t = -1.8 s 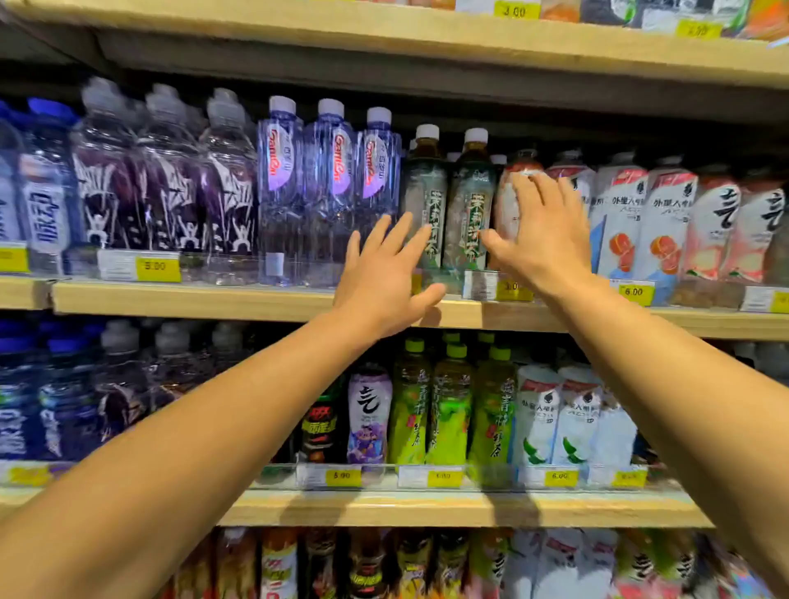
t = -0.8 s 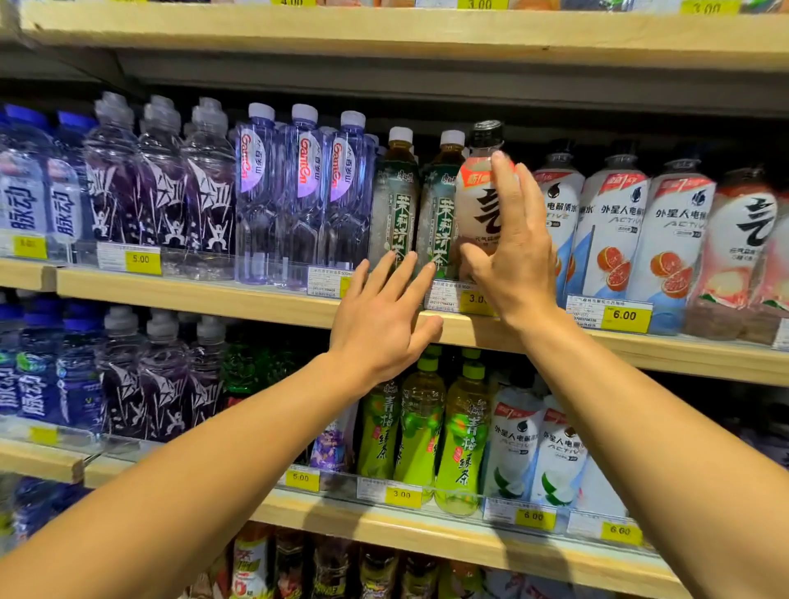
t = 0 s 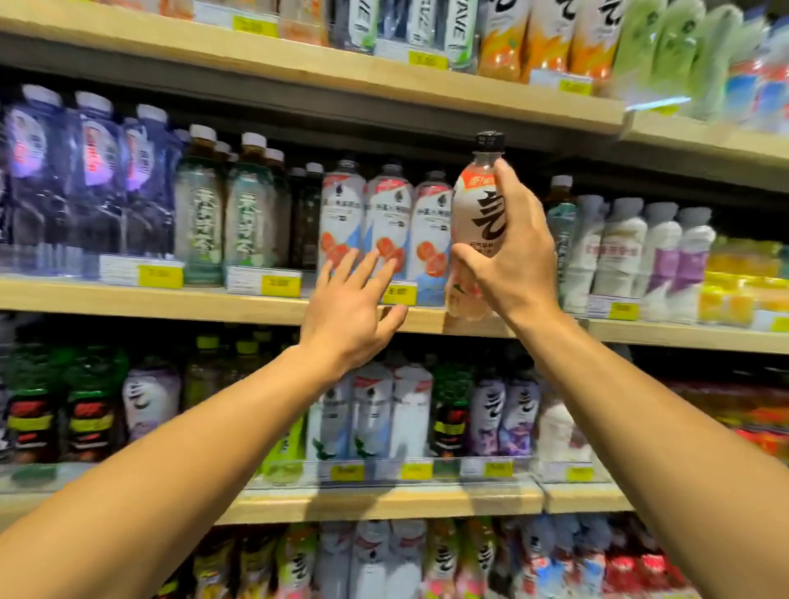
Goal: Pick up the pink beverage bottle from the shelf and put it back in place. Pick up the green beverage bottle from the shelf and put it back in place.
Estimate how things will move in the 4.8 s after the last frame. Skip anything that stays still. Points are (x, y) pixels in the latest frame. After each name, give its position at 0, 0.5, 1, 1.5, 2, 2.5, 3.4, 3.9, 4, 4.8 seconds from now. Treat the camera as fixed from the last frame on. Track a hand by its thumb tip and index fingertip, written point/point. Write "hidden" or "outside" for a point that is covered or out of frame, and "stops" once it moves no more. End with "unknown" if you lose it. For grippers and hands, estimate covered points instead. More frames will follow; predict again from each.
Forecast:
pink peach drink bottle with black cap: (480, 227) (588, 216) (542, 211) (514, 236) (516, 244) stops
green tea bottle with white cap: (558, 237) (558, 237) (558, 237) (558, 237) (558, 237) (558, 237) (616, 242) (637, 213) (608, 228) (255, 213)
left hand: (404, 304)/(390, 258) (507, 316)/(479, 277) (490, 318)/(474, 281) (487, 319)/(474, 282) (488, 319)/(471, 283) (543, 254)/(522, 209) (591, 266)/(616, 210) (609, 236)/(630, 156) (586, 250)/(599, 167) (275, 243)/(233, 136)
right hand: (456, 243)/(503, 161) (564, 229)/(623, 155) (522, 222)/(570, 158) (500, 244)/(533, 187) (501, 241)/(529, 193) (569, 306)/(574, 269) (597, 343)/(600, 286) (585, 333)/(591, 277) (560, 334)/(567, 276) (334, 328)/(347, 260)

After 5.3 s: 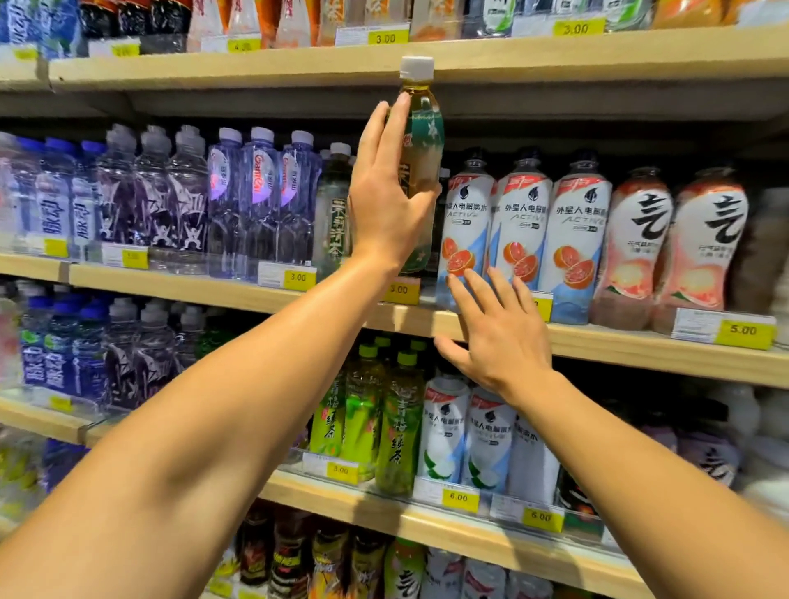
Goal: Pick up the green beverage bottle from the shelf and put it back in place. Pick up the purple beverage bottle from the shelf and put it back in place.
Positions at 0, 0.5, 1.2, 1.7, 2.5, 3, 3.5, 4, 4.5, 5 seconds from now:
green tea bottle with white cap: (414, 167) (421, 181) (416, 249) stops
purple grape drink bottle with black cap: (288, 406) (288, 406) (288, 406) (288, 406) (288, 406) (275, 392) (281, 378) (524, 496) (765, 518) (771, 475)
left hand: (426, 190)/(393, 107) (438, 195)/(404, 125) (438, 221)/(412, 164) (334, 347)/(331, 296) (220, 454)/(235, 419) (228, 470)/(238, 427) (233, 469)/(249, 425) (426, 553)/(418, 481) (613, 585)/(600, 509) outside/(646, 529)
right hand: (440, 335)/(459, 280) (441, 335)/(459, 281) (441, 334)/(459, 277) (369, 385)/(382, 345) (268, 393)/(309, 359) (261, 401)/(292, 363) (265, 392)/(305, 341) (503, 506)/(552, 432) (731, 523)/outside (745, 480)/outside

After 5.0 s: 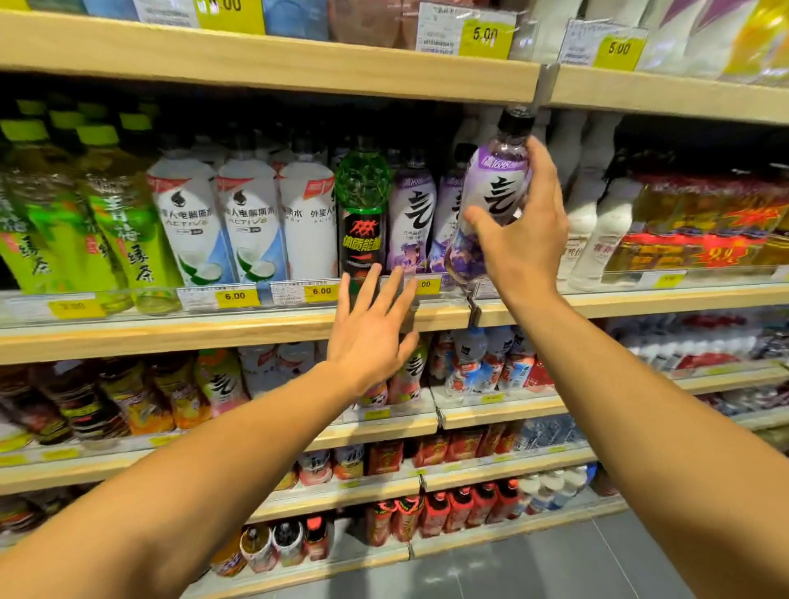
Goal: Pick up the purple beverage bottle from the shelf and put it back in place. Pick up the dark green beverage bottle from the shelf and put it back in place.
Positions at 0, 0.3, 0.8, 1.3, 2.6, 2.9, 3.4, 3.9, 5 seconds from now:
purple grape drink bottle with black cap: (491, 198) (485, 197) (485, 191) (459, 218) (465, 218) (465, 218) (465, 218) (465, 218) hidden
dark green energy drink bottle with black label: (362, 212) (362, 212) (362, 212) (362, 212) (362, 212) (362, 212) (378, 208) (383, 182) outside
left hand: (417, 329)/(411, 277) (414, 332)/(411, 284) (406, 338)/(408, 294) (399, 342)/(403, 301) (376, 224)/(350, 170) (386, 210)/(348, 158) (391, 214)/(368, 147) (403, 190)/(372, 105) outside
right hand: (471, 208)/(531, 141) (469, 206)/(521, 144) (467, 203)/(521, 146) (443, 223)/(486, 174) (413, 328)/(413, 273) (412, 327)/(412, 272) (412, 327)/(412, 274) (418, 330)/(415, 281) (82, 362)/(66, 287)

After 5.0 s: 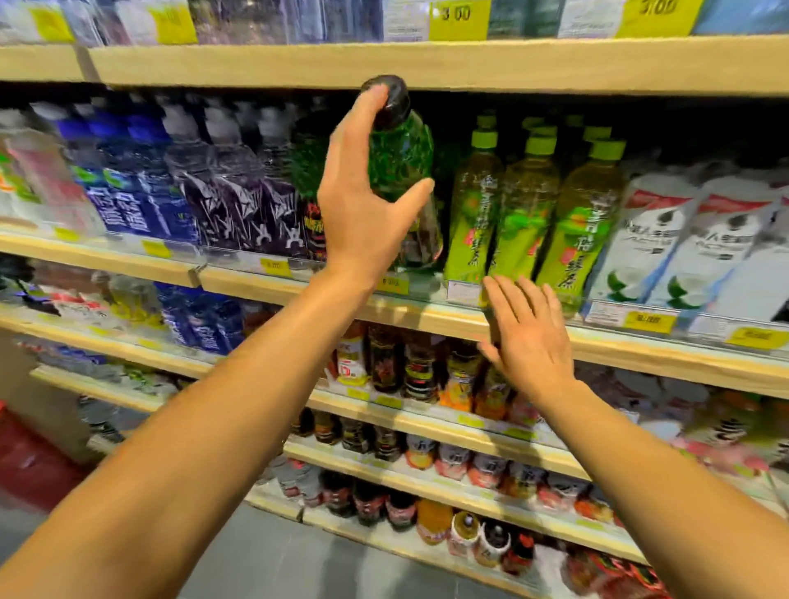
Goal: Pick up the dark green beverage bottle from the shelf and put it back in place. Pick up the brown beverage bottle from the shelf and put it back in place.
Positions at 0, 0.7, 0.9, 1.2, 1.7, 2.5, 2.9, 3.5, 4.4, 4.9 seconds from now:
dark green energy drink bottle with black label: (399, 179) (424, 209) (424, 209) (424, 209) (424, 209) hidden hidden hidden hidden hidden
brown energy drink bottle with black label: (420, 366) (420, 366) (420, 366) (420, 366) (420, 366) (420, 366) (420, 366) (420, 366) (414, 365) (405, 379)
left hand: (424, 180)/(368, 106) (445, 195)/(416, 123) (442, 193)/(421, 118) (443, 197)/(419, 122) (401, 370)/(386, 309) (390, 412)/(386, 378) (392, 410)/(392, 379) (390, 408)/(389, 380) (386, 414)/(382, 383) (385, 412)/(382, 383)
right hand: (480, 345)/(493, 281) (483, 342)/(494, 281) (482, 344)/(493, 281) (481, 341)/(490, 276) (447, 401)/(468, 336) (407, 386)/(429, 352) (411, 377)/(433, 351) (400, 359)/(422, 336) (397, 376)/(412, 372) (386, 386)/(408, 385)

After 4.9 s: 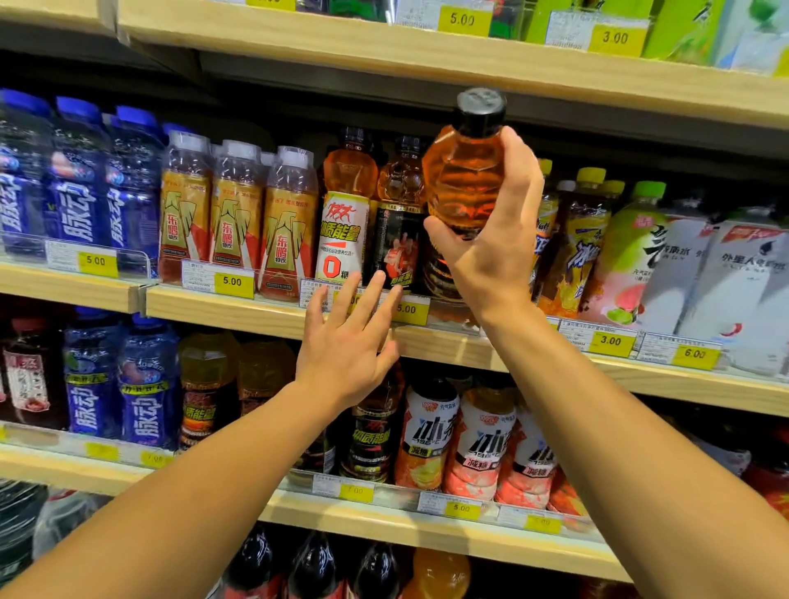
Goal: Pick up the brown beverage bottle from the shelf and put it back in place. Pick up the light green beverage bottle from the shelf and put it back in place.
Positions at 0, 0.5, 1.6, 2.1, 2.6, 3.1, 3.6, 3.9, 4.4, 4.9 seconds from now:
brown energy drink bottle with black label: (465, 201) (480, 296) (372, 397) (359, 410) (366, 411) (371, 407) (371, 405) (375, 416) stops
left hand: (392, 336)/(389, 289) (376, 409)/(375, 359) (308, 519)/(313, 467) (306, 523)/(312, 468) (310, 519)/(312, 466) (310, 518)/(313, 465) (312, 520)/(314, 464) (320, 514)/(317, 456) (498, 491)/(473, 425) (752, 422)/(718, 357)
right hand: (432, 214)/(506, 137) (435, 338)/(534, 243) (339, 420)/(390, 377) (330, 424)/(375, 382) (337, 402)/(388, 376) (356, 388)/(386, 381) (370, 385)/(402, 363) (374, 413)/(402, 386) (582, 487)/(585, 422) outside

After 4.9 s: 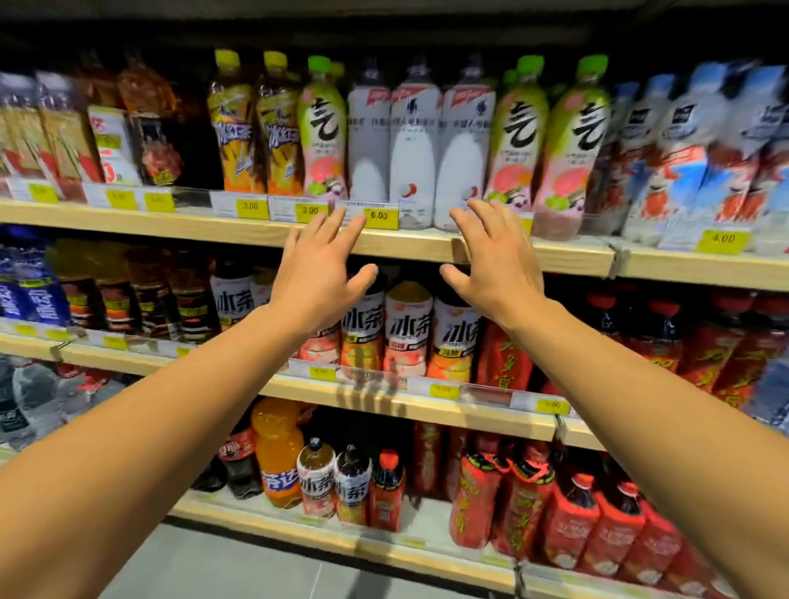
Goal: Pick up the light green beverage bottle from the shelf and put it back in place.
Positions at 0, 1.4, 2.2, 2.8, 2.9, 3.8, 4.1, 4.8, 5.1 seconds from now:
light green and pink drink bottle with green cap: (323, 133) (323, 133) (343, 85) (566, 105) (590, 100) (577, 147) (562, 155) stops
left hand: (373, 261)/(357, 211) (342, 143)/(318, 87) (359, 105)/(315, 14) (591, 113)/(566, 21) (616, 108)/(596, 15) (607, 148)/(607, 70) (597, 145)/(586, 86) (526, 306)/(507, 247) (456, 372)/(432, 320)
right hand: (442, 265)/(458, 208) (427, 253)/(445, 205) (448, 262)/(461, 210) (584, 271)/(618, 212) (585, 270)/(617, 211) (590, 266)/(612, 209) (588, 266)/(612, 210) (556, 311)/(585, 244) (494, 380)/(510, 316)

